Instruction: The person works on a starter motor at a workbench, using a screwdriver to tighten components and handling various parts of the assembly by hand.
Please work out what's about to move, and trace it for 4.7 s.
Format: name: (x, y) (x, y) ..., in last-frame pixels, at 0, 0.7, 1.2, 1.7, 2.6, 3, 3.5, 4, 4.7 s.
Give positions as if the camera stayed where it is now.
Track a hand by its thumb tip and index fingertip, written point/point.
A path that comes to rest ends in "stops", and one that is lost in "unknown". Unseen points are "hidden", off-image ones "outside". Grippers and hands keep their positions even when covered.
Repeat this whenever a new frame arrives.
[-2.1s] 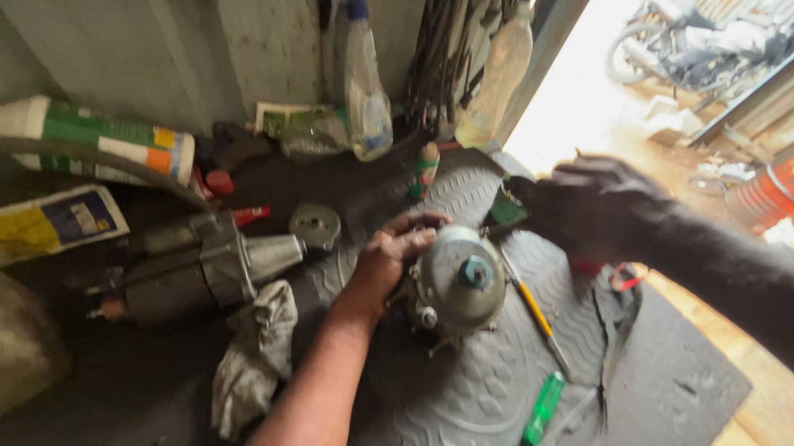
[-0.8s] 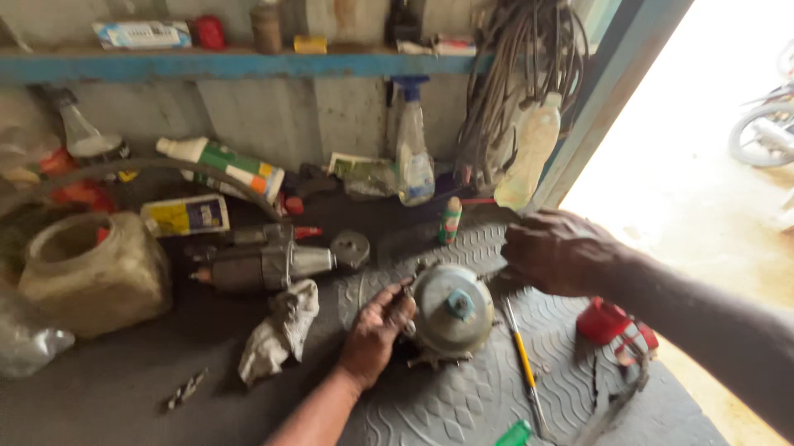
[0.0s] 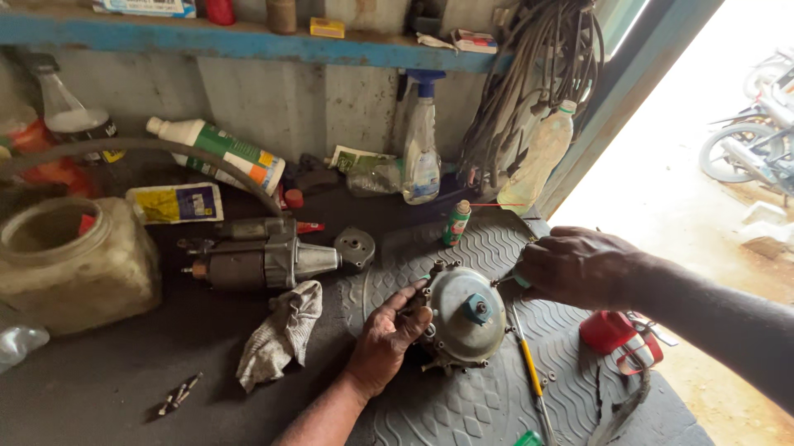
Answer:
left hand: (428, 313)/(429, 284) (430, 322)/(433, 291) (434, 326)/(432, 289) (434, 330)/(432, 293) (434, 329)/(433, 294) (437, 337)/(420, 279) (458, 348)/(427, 278) stops
right hand: (526, 297)/(524, 278) (542, 284)/(537, 274) (526, 298)/(532, 282) (520, 263)/(538, 277) (518, 283)/(527, 281) (526, 282)/(524, 277) (485, 342)/(487, 333) (483, 342)/(467, 336) (477, 338)/(469, 330)

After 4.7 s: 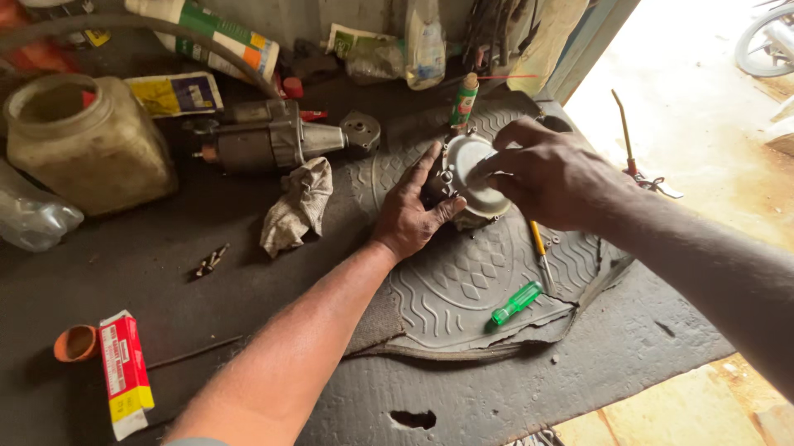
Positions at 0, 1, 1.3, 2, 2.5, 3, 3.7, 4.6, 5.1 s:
right hand: (483, 182)/(475, 179) (470, 171)/(502, 180) (473, 155)/(487, 185) (484, 175)/(505, 189) (488, 189)/(488, 179) (471, 179)/(473, 179) (460, 167)/(485, 179) (513, 145)/(520, 150) (529, 209)/(538, 217)

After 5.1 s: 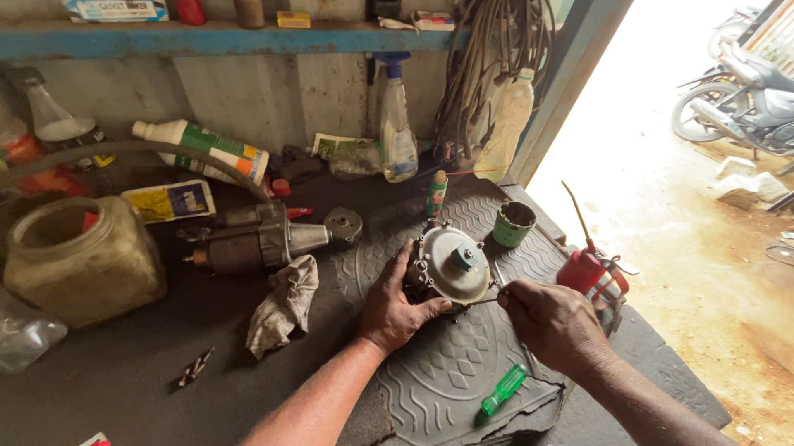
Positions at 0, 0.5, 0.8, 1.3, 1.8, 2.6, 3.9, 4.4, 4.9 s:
right hand: (504, 300)/(514, 306) (503, 303)/(489, 292) (480, 314)/(492, 302) (493, 282)/(507, 287) (489, 301)/(522, 323) (489, 293)/(498, 269) (494, 307)/(511, 295) (484, 329)/(491, 299) (488, 285)/(497, 279)

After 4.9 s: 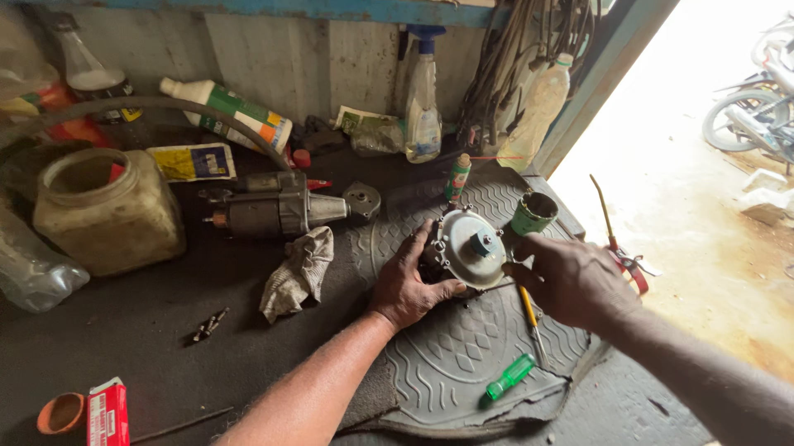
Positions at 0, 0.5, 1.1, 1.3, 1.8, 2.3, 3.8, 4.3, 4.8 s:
right hand: (509, 267)/(518, 262) (498, 279)/(523, 304) (503, 259)/(523, 280) (514, 268)/(527, 267) (511, 284)/(532, 307) (522, 305)/(510, 283) (525, 297)/(504, 276) (525, 290)/(500, 277) (529, 274)/(512, 261)

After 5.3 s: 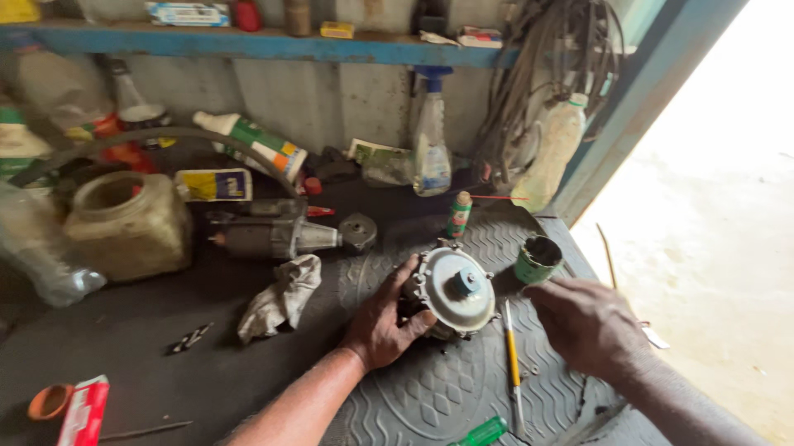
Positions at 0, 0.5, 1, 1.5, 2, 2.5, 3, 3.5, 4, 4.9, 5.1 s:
black hex key: (494, 321) (510, 315) (502, 314) (498, 317) (507, 314) (510, 316) (513, 315) (511, 314) (507, 319) (511, 315) (508, 321)
right hand: (535, 305)/(524, 292) (536, 322)/(528, 316) (535, 315)/(510, 303) (518, 307)/(521, 320) (515, 297)/(499, 294) (525, 318)/(532, 297) (518, 320)/(546, 312) (520, 282)/(532, 311) (518, 311)/(538, 343) (518, 320)/(529, 293) (516, 309)/(524, 298)

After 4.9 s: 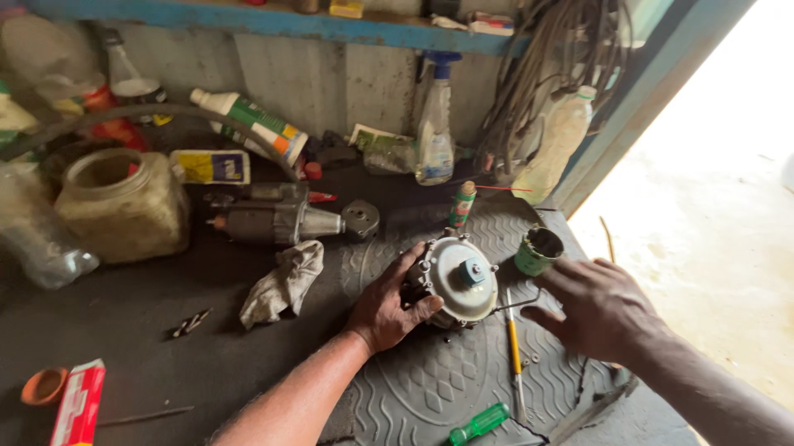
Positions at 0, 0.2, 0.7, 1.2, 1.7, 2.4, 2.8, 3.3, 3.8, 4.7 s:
black hex key: (519, 304) (513, 309) (511, 311) (511, 307) (509, 308) (512, 306) (509, 305) (510, 306) (509, 310) (495, 320)
right hand: (526, 308)/(537, 283) (522, 298)/(529, 288) (519, 308)/(543, 303) (521, 309)/(544, 307) (518, 321)/(531, 305) (524, 311)/(545, 303) (513, 322)/(530, 304) (512, 277)/(532, 314) (529, 330)/(540, 303) (498, 306)/(517, 316)

